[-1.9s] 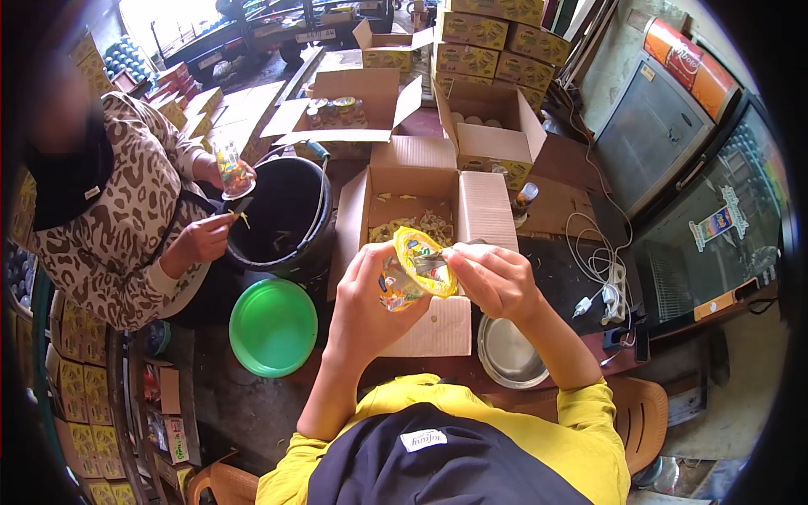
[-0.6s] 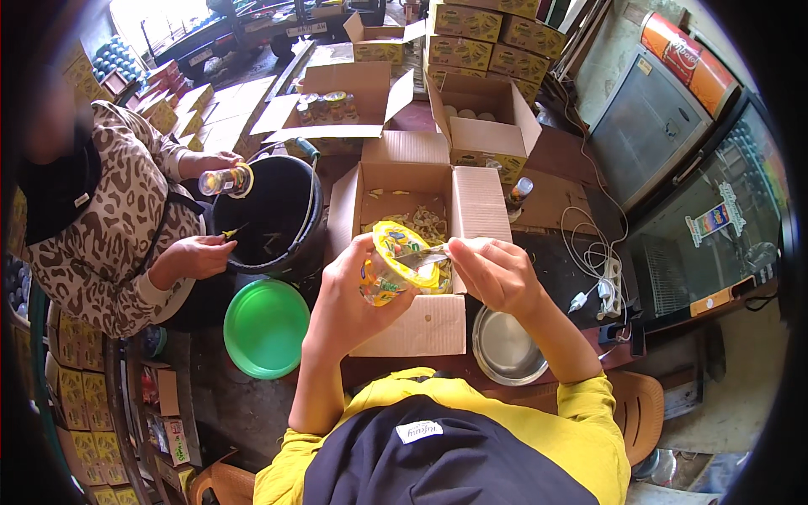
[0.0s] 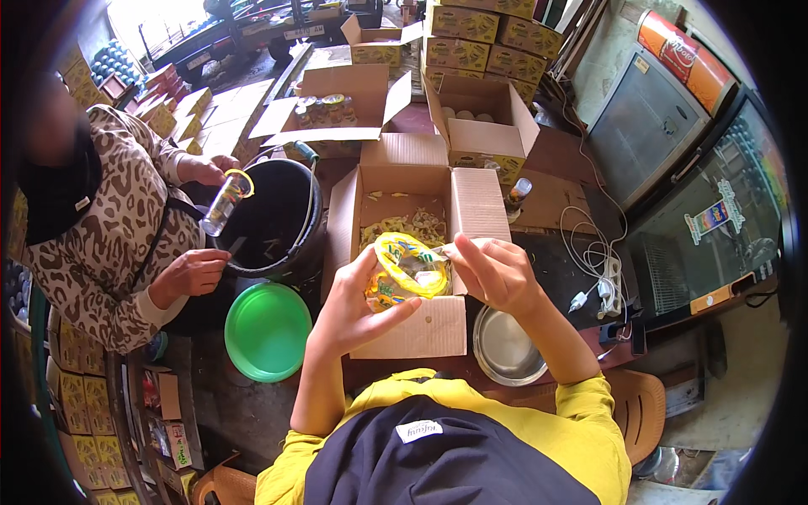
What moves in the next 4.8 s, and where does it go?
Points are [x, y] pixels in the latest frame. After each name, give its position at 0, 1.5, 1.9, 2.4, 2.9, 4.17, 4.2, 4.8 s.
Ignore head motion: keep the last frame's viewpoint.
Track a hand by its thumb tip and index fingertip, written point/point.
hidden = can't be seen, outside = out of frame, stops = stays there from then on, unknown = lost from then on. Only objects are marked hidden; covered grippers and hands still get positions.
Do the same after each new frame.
clear printed plastic cup with yellow rim: [403, 270] [401, 263] [403, 267] [400, 281] [391, 258] [396, 269] [396, 269] [401, 276]
small metal cutter blade: [436, 254] [429, 252] [417, 258] [413, 262] [428, 244] hidden hidden [439, 252]
left hand: [419, 302]/[404, 255] [411, 300]/[402, 238] [411, 297]/[407, 248] [418, 315]/[416, 262] [406, 283]/[387, 241] [405, 293]/[387, 260] [405, 292]/[386, 258] [406, 305]/[410, 265]
right hand: [458, 261]/[454, 232] [456, 254]/[458, 219] [451, 260]/[442, 229] [443, 260]/[436, 237] [459, 247]/[459, 193] [465, 261]/[486, 201] [466, 262]/[492, 202] [460, 257]/[479, 215]

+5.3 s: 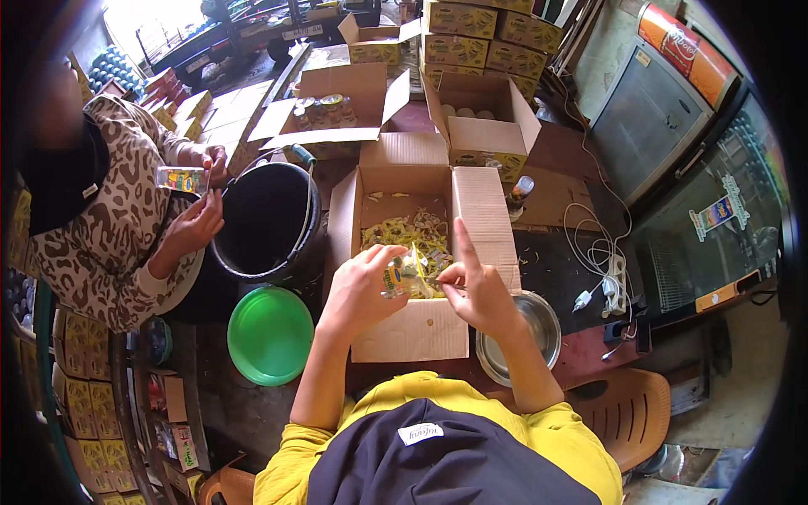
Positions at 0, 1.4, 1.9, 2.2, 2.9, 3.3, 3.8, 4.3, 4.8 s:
clear printed plastic cup with yellow rim: [404, 274] [401, 305] [393, 280] [390, 272] [403, 287] [414, 293] [416, 285] stops
left hand: [405, 294]/[403, 254] [415, 326]/[398, 287] [401, 300]/[392, 275] [396, 292]/[391, 259] [411, 313]/[394, 267] [424, 314]/[403, 275] [423, 309]/[405, 271] [427, 313]/[412, 271] [426, 313]/[424, 265]
right hand: [446, 286]/[461, 220] [457, 300]/[477, 250] [448, 277]/[452, 226] [450, 281]/[475, 233] [449, 284]/[461, 266] [459, 294]/[459, 280] [452, 289]/[451, 269] [458, 286]/[456, 263] [454, 275]/[453, 251]

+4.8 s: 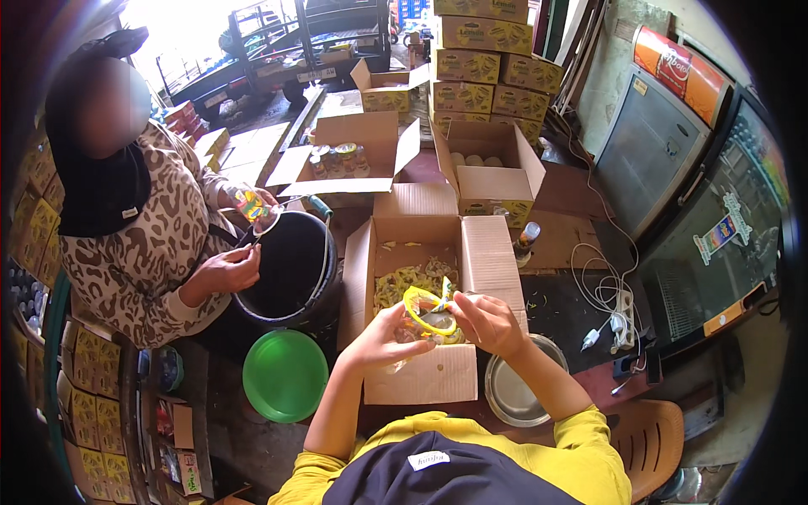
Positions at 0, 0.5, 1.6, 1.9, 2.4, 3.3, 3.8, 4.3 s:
clear printed plastic cup with yellow rim: [424, 318] [414, 311] [424, 321] [424, 319] [418, 317] [426, 337] [430, 312] [435, 323]
left hand: [432, 345]/[431, 304] [423, 341]/[424, 301] [434, 349]/[424, 312] [432, 350]/[432, 308] [423, 352]/[423, 306] [425, 363]/[452, 336] [431, 343]/[426, 295] [444, 355]/[441, 313]
right hand: [459, 313]/[455, 291] [471, 312]/[488, 255] [458, 320]/[459, 289] [455, 315]/[461, 283] [464, 315]/[465, 286] [462, 312]/[458, 285] [466, 304]/[468, 273] [464, 310]/[463, 283]

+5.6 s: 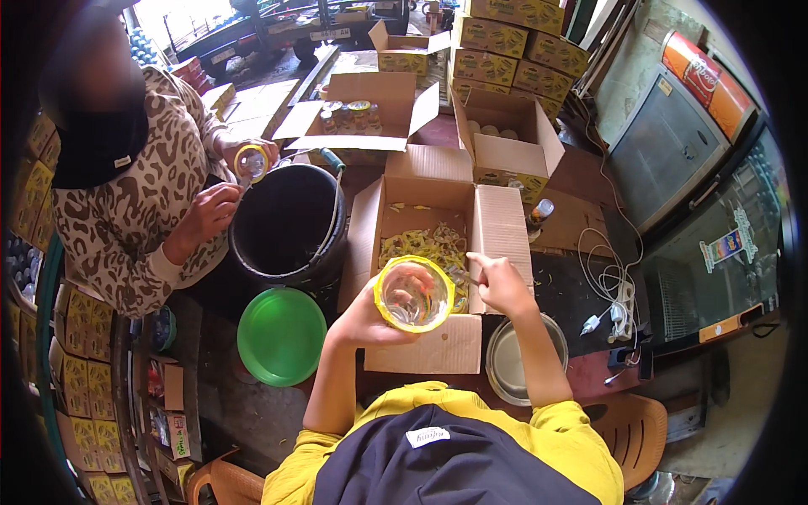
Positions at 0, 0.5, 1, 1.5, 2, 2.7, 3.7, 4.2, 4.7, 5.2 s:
clear printed plastic cup with yellow rim: [413, 294] [377, 286] [406, 303] [417, 314] [424, 313] [425, 313] [412, 335] [411, 330] [414, 307] [410, 318]
left hand: [422, 336]/[427, 279] [402, 319]/[377, 271] [421, 334]/[402, 281] [425, 341]/[414, 286] [426, 344]/[423, 286] [432, 344]/[435, 292] [400, 377]/[432, 335] [400, 368]/[419, 310] [423, 342]/[422, 291] [410, 353]/[420, 305]
right hand: [486, 284]/[469, 255] [488, 305]/[500, 285] [477, 314]/[498, 298] [479, 310]/[499, 293] [466, 296]/[472, 282] [458, 292]/[464, 286] [460, 273]/[465, 265] [442, 323]/[439, 311] [447, 302]/[454, 301] [448, 298]/[455, 295]

